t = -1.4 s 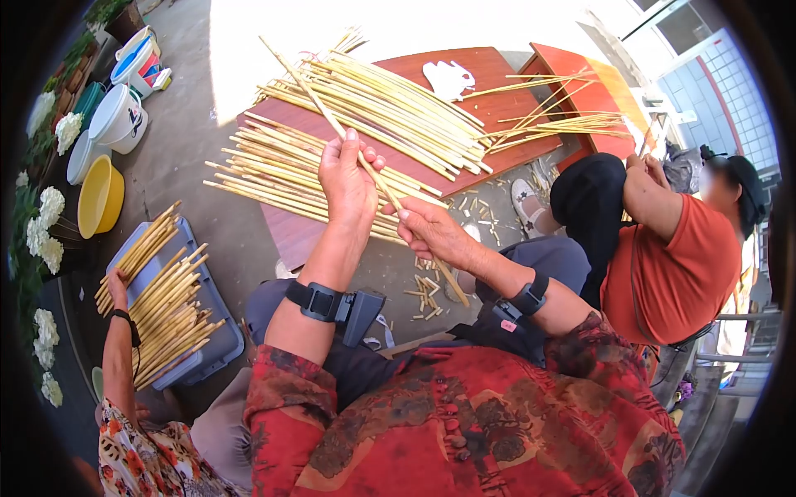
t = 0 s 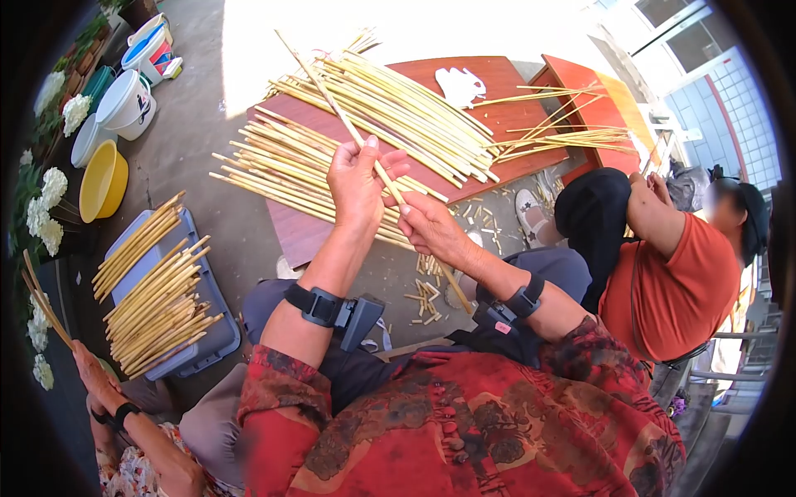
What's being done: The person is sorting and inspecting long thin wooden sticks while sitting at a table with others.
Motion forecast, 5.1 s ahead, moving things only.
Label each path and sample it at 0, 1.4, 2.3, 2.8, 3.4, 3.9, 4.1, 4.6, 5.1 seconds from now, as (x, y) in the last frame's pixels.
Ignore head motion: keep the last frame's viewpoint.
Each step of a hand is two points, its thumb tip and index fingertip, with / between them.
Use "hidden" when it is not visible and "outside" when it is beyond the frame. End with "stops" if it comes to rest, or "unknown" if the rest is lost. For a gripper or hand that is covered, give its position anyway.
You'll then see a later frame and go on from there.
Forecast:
long pale wooden stick with reddish speckles: (374, 163) (363, 159) (354, 158) (375, 126) (373, 122) (343, 156) (357, 131) (320, 185) (320, 173)
left hand: (375, 137)/(374, 149) (348, 134)/(363, 134) (311, 122)/(333, 113) (401, 165)/(401, 153) (410, 169)/(410, 157) (329, 145)/(335, 132) (398, 179)/(403, 167) (236, 154)/(243, 139) (272, 151)/(277, 134)
right hand: (403, 207)/(386, 205) (410, 221)/(392, 224) (426, 220)/(405, 224) (424, 204)/(409, 205) (426, 208)/(419, 191) (421, 226)/(416, 205) (422, 209)/(414, 195) (433, 237)/(426, 223) (435, 228)/(432, 215)

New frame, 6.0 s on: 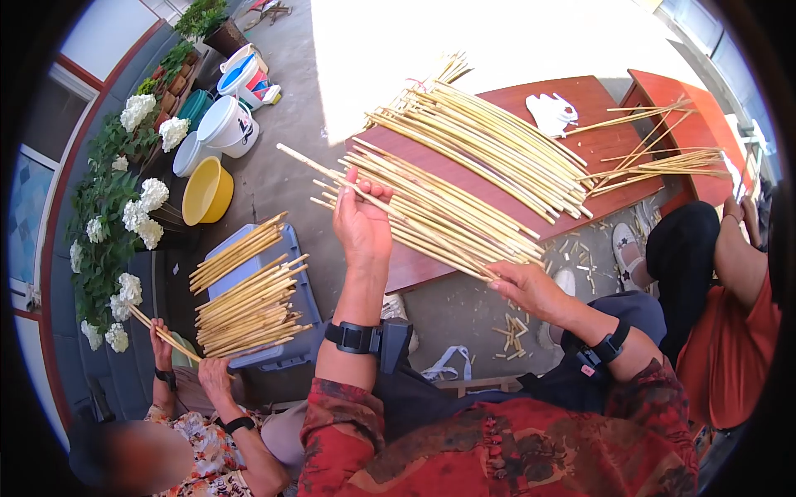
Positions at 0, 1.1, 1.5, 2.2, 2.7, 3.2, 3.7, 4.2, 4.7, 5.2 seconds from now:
long pale wooden stick with reddish speckles: (397, 216) (436, 219) (441, 221) (441, 228) (430, 219) (434, 209) (427, 241) (434, 213) (411, 213) (413, 219)
left hand: (339, 186)/(349, 168) (381, 193)/(390, 176) (340, 189)/(348, 173) (329, 196)/(337, 181) (364, 186)/(376, 171) (408, 191)/(419, 174) (327, 183)/(335, 166) (397, 191)/(408, 176) (383, 189)/(395, 175) (347, 188)/(356, 172)
right hand: (494, 292)/(491, 275) (515, 267)/(509, 248) (523, 263)/(513, 244) (526, 258)/(512, 244) (503, 268)/(493, 248) (499, 258)/(482, 252) (504, 284)/(488, 280) (503, 258)/(496, 238) (487, 274)/(475, 268) (522, 282)/(515, 267)

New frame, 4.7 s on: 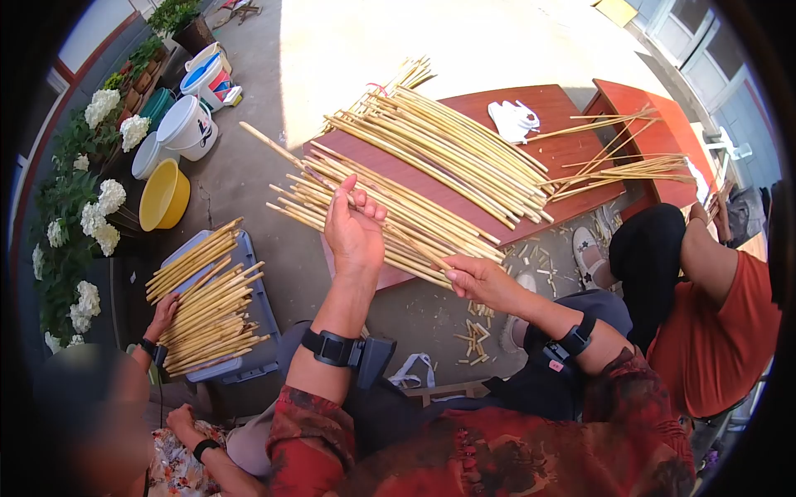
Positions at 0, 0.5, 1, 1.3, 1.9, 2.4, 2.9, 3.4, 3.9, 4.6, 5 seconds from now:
long pale wooden stick with reddish speckles: (368, 216) (371, 222) (378, 227) (365, 226) (355, 206) (390, 191) (350, 235) (349, 235) (402, 302) (405, 299) (405, 273)
left hand: (340, 190)/(353, 176) (302, 189)/(313, 173) (280, 187)/(289, 169) (288, 191)/(299, 174) (334, 191)/(346, 178) (406, 206)/(421, 208) (348, 235)/(359, 229) (391, 287)/(400, 282) (431, 327)/(435, 330) (413, 319)/(419, 326) (409, 300)/(411, 307)
right hand: (449, 278)/(435, 272) (485, 286)/(477, 270) (496, 287)/(488, 270) (485, 290)/(477, 274) (475, 282)/(464, 268) (464, 254)/(456, 247) (455, 273)/(453, 261) (413, 315)/(399, 310) (437, 362)/(437, 357) (421, 362)/(432, 355) (422, 339)/(439, 341)

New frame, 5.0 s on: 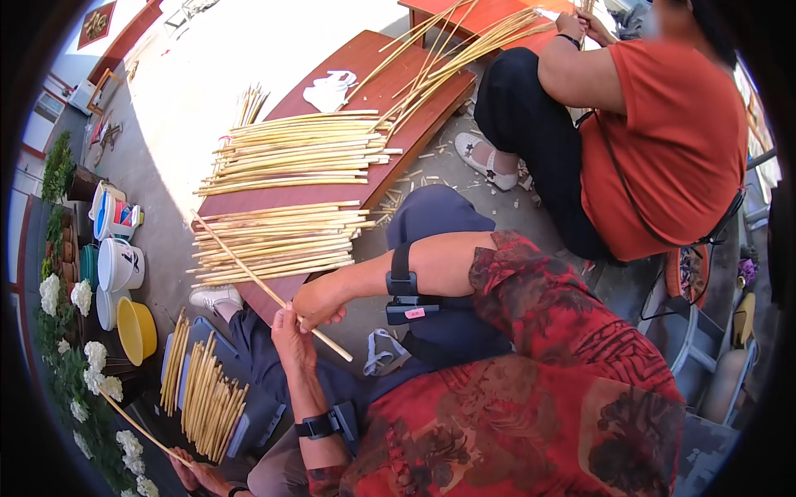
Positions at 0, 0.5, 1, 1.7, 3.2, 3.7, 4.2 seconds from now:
long pale wooden stick with reddish speckles: (265, 288) (238, 267) (256, 275) (266, 251) (281, 251) (271, 283) (257, 280)
left hand: (286, 305)/(293, 309) (255, 290)/(267, 273) (263, 287)/(275, 275) (284, 288)/(289, 273) (291, 283)/(299, 267) (267, 289)/(274, 279) (273, 280)/(280, 276)
right hand: (304, 331)/(325, 325) (277, 303)/(293, 315) (287, 307)/(301, 315) (319, 324)/(328, 322) (321, 315)/(329, 310) (340, 325)/(342, 317) (335, 281)/(326, 278)

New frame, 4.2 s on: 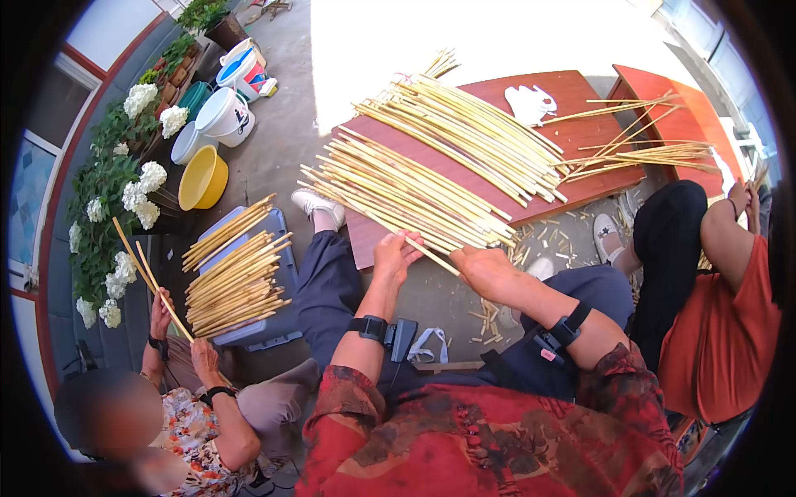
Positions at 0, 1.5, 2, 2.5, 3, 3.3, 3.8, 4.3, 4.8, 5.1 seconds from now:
long wooden stick with dark reddish-brown streak: hidden hidden hidden hidden hidden (437, 141) (376, 112) (317, 220) (339, 197) (331, 211)
left hand: (401, 230)/(408, 231) (372, 238)/(375, 239) (332, 286)/(332, 281) (322, 296)/(321, 289) (323, 296)/(322, 288) (325, 295)/(324, 288) (408, 234)/(412, 215) (330, 266)/(348, 236) (411, 307)/(430, 275) (387, 292)/(408, 259)
right hand: (470, 273)/(463, 265) (471, 280)/(465, 271) (502, 223)/(502, 216) (517, 200)/(516, 197) (514, 190)/(512, 186) (512, 186)/(512, 183) (489, 237)/(477, 240) (486, 361)/(474, 360) (480, 366)/(478, 358) (481, 366)/(482, 352)

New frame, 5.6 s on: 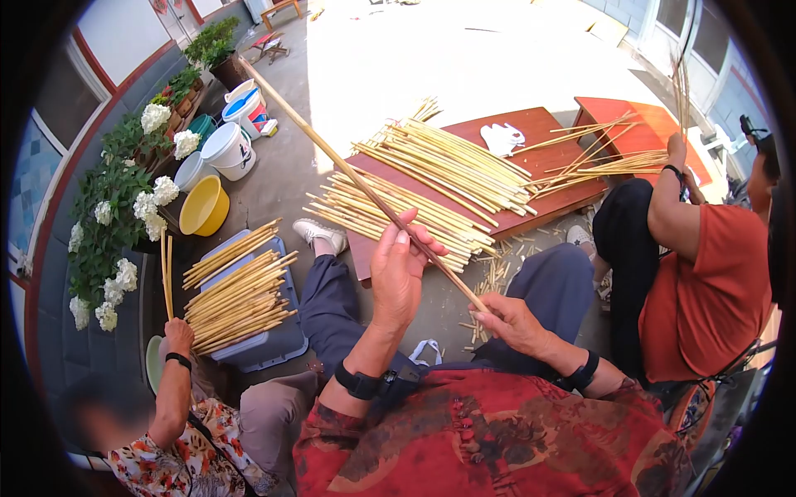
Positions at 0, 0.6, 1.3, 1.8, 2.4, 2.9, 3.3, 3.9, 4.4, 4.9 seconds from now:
long wooden stick with dark reddish-brown streak: (367, 190) (352, 206) (381, 207) (398, 222) (389, 227) (401, 220) (382, 219) (390, 227) (394, 219) (393, 217)
left hand: (407, 236)/(418, 214) (349, 209)/(364, 189) (390, 221)/(400, 207) (416, 238)/(426, 222) (392, 227)/(399, 215) (434, 254)/(442, 239) (431, 259)/(435, 243) (407, 239)/(416, 226) (431, 255)/(437, 240) (423, 248)/(429, 234)
right hand: (477, 318)/(471, 310) (477, 314)/(471, 297) (489, 316)/(488, 296) (496, 315)/(494, 299) (500, 323)/(495, 305) (489, 317)/(485, 296) (475, 307)/(471, 287) (495, 313)/(488, 296) (485, 316)/(481, 300) (483, 314)/(480, 297)

